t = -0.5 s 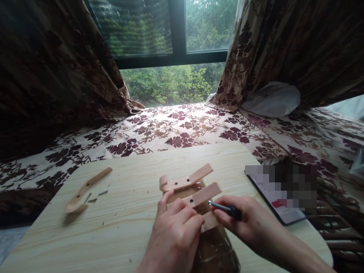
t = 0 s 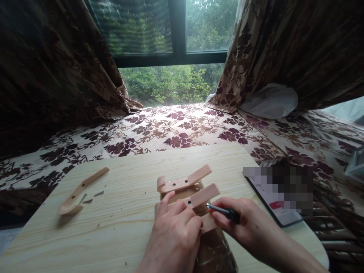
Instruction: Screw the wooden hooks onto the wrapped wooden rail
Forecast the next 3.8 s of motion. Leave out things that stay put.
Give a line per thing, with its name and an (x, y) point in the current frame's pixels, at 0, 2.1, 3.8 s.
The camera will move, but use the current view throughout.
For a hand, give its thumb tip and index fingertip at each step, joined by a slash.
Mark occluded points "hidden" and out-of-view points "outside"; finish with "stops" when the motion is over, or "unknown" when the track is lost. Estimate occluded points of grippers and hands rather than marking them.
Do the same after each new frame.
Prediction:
right hand: (217, 216)/(211, 218) (240, 264)/(198, 244) unknown

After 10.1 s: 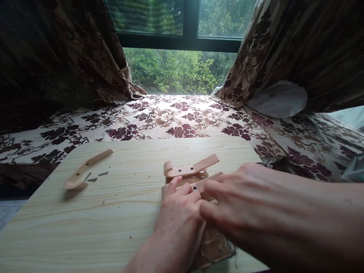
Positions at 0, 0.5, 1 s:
right hand: (231, 231)/(224, 238) (221, 211)/(206, 219) (217, 203)/(214, 211)

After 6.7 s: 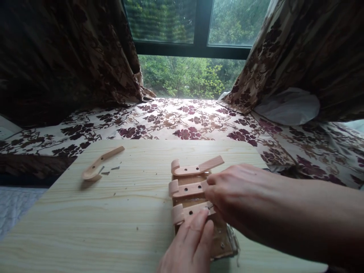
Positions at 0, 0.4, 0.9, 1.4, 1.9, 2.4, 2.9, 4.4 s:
dark-handled screwdriver: (213, 209) (214, 203) (216, 197) hidden hidden hidden (218, 208) (211, 205)
right hand: (229, 207)/(225, 222) (223, 206)/(223, 218) (218, 199)/(225, 207) (226, 207)/(228, 216) (220, 219)/(229, 232) (227, 203)/(223, 210) (222, 212)/(233, 221) (219, 205)/(218, 211)

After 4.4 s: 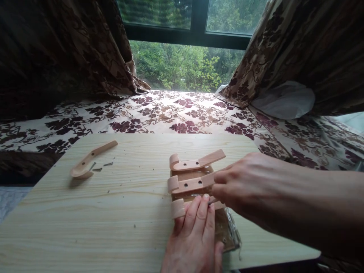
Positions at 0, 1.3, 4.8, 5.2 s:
dark-handled screwdriver: (214, 201) hidden (221, 204) (226, 203)
left hand: (222, 238)/(214, 207) (219, 236)/(214, 206) (203, 222)/(209, 205) (208, 213)/(206, 199)

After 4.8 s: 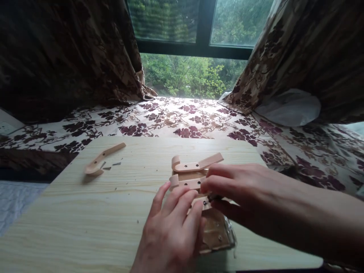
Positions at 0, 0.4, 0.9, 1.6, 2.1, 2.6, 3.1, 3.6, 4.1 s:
dark-handled screwdriver: (214, 197) (219, 199) (214, 190) (197, 159) (198, 158) stops
left hand: (199, 216)/(205, 202) (205, 211)/(204, 197) (210, 230)/(214, 220) (190, 178)/(191, 181) (193, 177)/(195, 182) (192, 174)/(195, 179) (193, 173)/(194, 180) (193, 173)/(197, 179) (191, 175)/(197, 174)
right hand: (210, 205)/(205, 206) (220, 204)/(212, 199) (219, 191)/(207, 186) (198, 160)/(187, 146) (198, 160)/(188, 150) (193, 157)/(185, 146) (196, 157)/(186, 147) (196, 156)/(189, 147) (193, 158)/(202, 161)

